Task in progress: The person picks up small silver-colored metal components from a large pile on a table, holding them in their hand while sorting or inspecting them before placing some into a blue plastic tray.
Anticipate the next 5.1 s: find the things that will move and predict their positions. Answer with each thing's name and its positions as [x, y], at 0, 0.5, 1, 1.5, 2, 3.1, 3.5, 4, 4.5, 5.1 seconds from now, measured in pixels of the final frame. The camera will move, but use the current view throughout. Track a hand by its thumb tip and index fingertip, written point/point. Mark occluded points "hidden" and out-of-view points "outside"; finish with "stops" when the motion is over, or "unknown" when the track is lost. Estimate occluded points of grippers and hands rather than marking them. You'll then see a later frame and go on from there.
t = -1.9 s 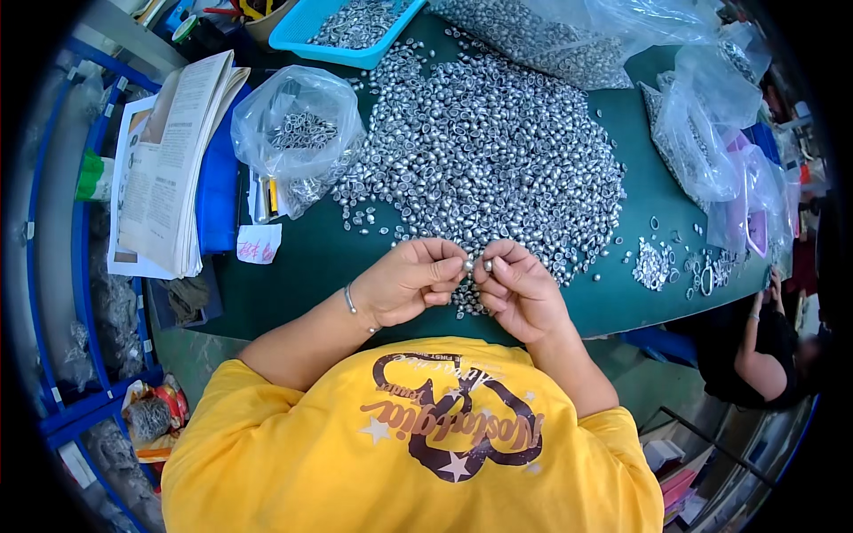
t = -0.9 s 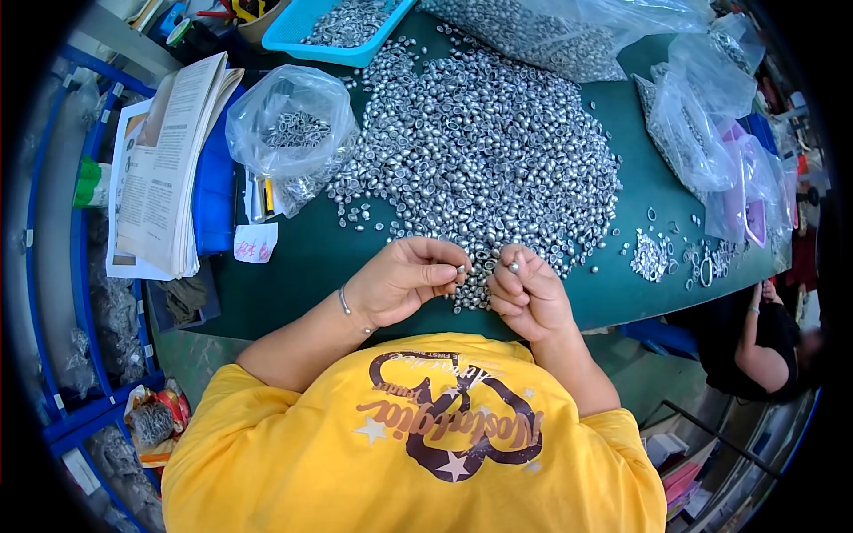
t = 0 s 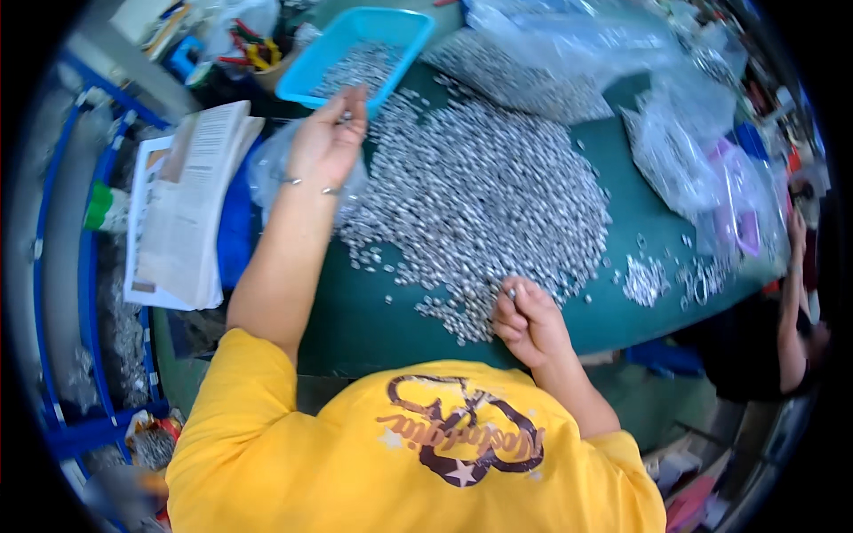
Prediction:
small silver metal cap: [512, 293] [498, 295] [477, 288] [472, 284] [450, 271] hidden hidden hidden hidden hidden
left hand: [338, 96]/[347, 91] [501, 306]/[495, 294] [474, 292]/[480, 277] [468, 287]/[471, 273] [448, 260]/[465, 259] [472, 309]/[470, 302] [471, 293]/[477, 293] [461, 288]/[477, 287] [459, 292]/[475, 287] [462, 299]/[475, 291]
right hand: [525, 286]/[510, 286] [509, 297]/[503, 291] [512, 272]/[513, 263] [508, 280]/[507, 271] [532, 276]/[529, 264] [500, 312]/[519, 283] [507, 304]/[515, 281] [513, 290]/[505, 282] stops

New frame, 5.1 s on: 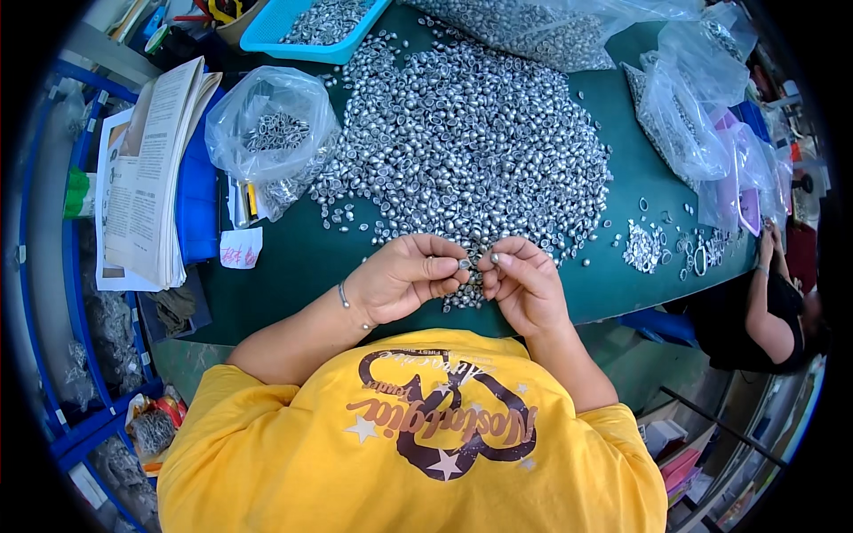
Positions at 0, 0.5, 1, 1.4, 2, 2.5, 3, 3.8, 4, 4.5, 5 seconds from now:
small silver metal cap: [464, 264] [465, 264] [335, 70] hidden hidden hidden hidden hidden hidden hidden hidden
handful of silver metal caps: hidden hidden hidden hidden [446, 279] [460, 297] [498, 320] [491, 307] stops
left hand: [446, 261]/[460, 252] [449, 265]/[461, 251] [331, 44]/[344, 36] [470, 234]/[477, 226] [461, 260]/[475, 265] [477, 280]/[490, 284] [509, 298]/[529, 308] [497, 285]/[521, 291] stops
right hand: [507, 254]/[497, 246] [506, 254]/[496, 244] [504, 255]/[497, 245] [516, 256]/[510, 248] [547, 239]/[546, 232] [557, 246]/[548, 237] [547, 295]/[548, 290] [573, 264]/[571, 252] [571, 276]/[571, 264] [535, 255]/[540, 249] [564, 249]/[560, 239]

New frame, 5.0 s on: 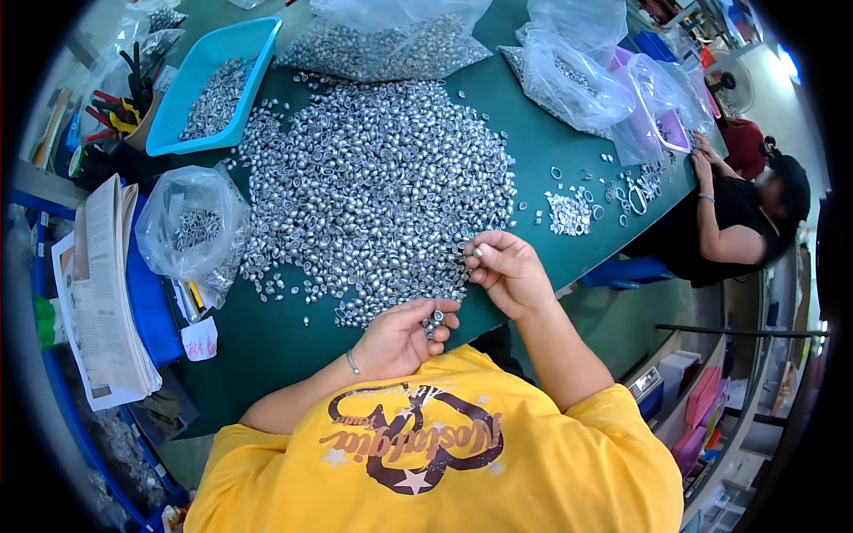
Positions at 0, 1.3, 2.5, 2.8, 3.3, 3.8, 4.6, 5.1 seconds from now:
handful of silver metal caps: [433, 322] [433, 324] [434, 324] [434, 324] [435, 324] [412, 307] [421, 307] [427, 306]
small silver metal cap: hidden hidden [454, 232] [465, 234] [466, 244] [439, 293] hidden hidden
left hand: [428, 301]/[456, 306] [430, 303]/[456, 307] [432, 302]/[455, 306] [433, 301]/[456, 306] [434, 302]/[456, 307] [429, 296]/[436, 296] [224, 115]/[230, 113] [426, 263]/[443, 278]
right hand: [484, 247]/[476, 238] [486, 236]/[471, 240] [462, 230]/[457, 223] [472, 225]/[458, 221] [474, 230]/[463, 230] [447, 278]/[443, 276] [476, 257]/[461, 255] [469, 272]/[466, 258]

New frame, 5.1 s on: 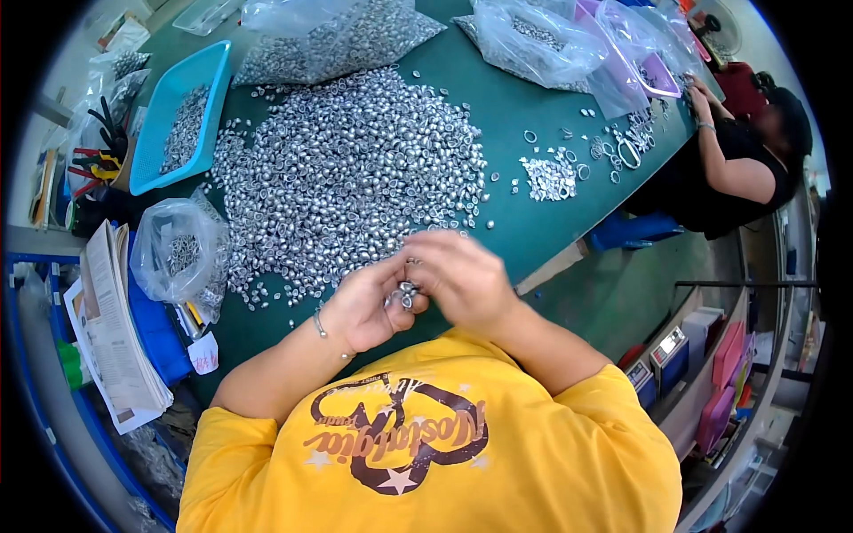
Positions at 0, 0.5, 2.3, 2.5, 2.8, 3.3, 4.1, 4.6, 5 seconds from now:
handful of silver metal caps: [404, 294] [385, 299] stops
left hand: [396, 251]/[416, 263] [390, 267]/[404, 279] [389, 275]/[403, 286] stops
right hand: [436, 254]/[430, 241] [487, 209]/[491, 196] [504, 179]/[506, 171] [495, 180]/[497, 176] [504, 197]/[489, 191] [505, 184]/[501, 185] [508, 202]/[502, 191] [484, 180]/[490, 176] [487, 196]/[481, 187]

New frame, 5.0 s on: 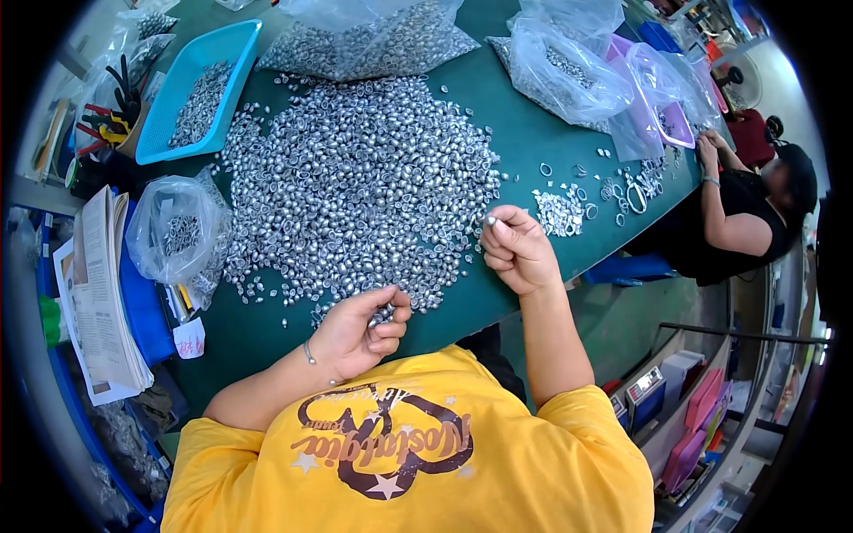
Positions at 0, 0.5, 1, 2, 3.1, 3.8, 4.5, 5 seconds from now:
small bunch of silver metal caps: hidden hidden [529, 214] hidden hidden [487, 223] hidden hidden
left hand: [389, 288]/[400, 303] [388, 289]/[400, 303] [388, 286]/[399, 301] [387, 289]/[399, 302] [386, 289]/[399, 303] [377, 281]/[390, 293] [371, 251]/[371, 245] [386, 254]/[382, 252]
right hand: [498, 225]/[494, 215] [533, 183]/[532, 181] [518, 190]/[514, 182] [470, 217]/[471, 208] [475, 201]/[482, 195] [491, 208]/[478, 199] [404, 240]/[403, 234] [406, 235]/[407, 233]

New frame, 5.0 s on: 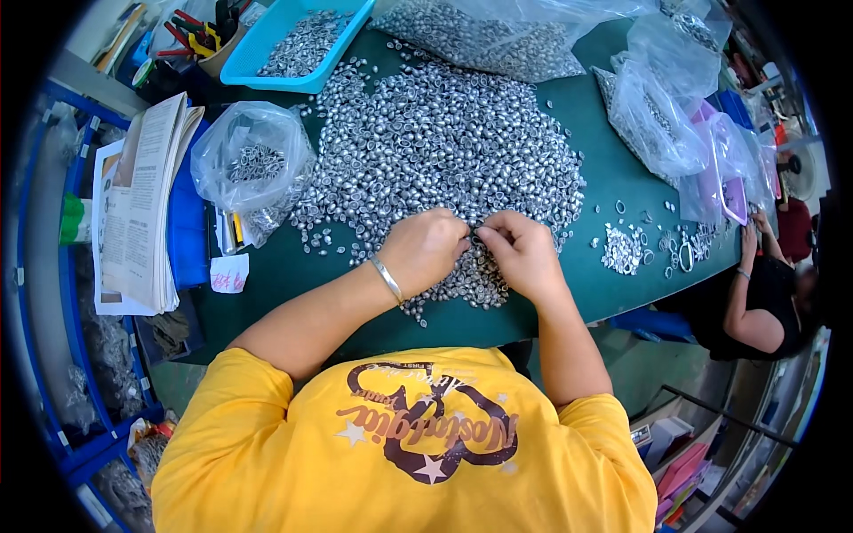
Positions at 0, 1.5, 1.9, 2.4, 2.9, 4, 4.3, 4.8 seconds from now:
large clear plastic bag of metal parts: [546, 9] [546, 9] [546, 9] [546, 9] [546, 9] [525, 26] [531, 36] [518, 23]
left hand: [463, 243]/[458, 240] [457, 237]/[466, 228] [449, 231]/[467, 224] [444, 232]/[462, 227] [468, 219]/[476, 194] [361, 222]/[361, 208] [393, 126]/[384, 108] [449, 37]/[450, 33]
right hand: [489, 230]/[488, 228] [484, 224]/[485, 215] [500, 233]/[484, 230] [517, 223]/[488, 220] [473, 187]/[449, 188] [508, 16]/outside [593, 76]/[626, 59] [591, 61]/[574, 54]

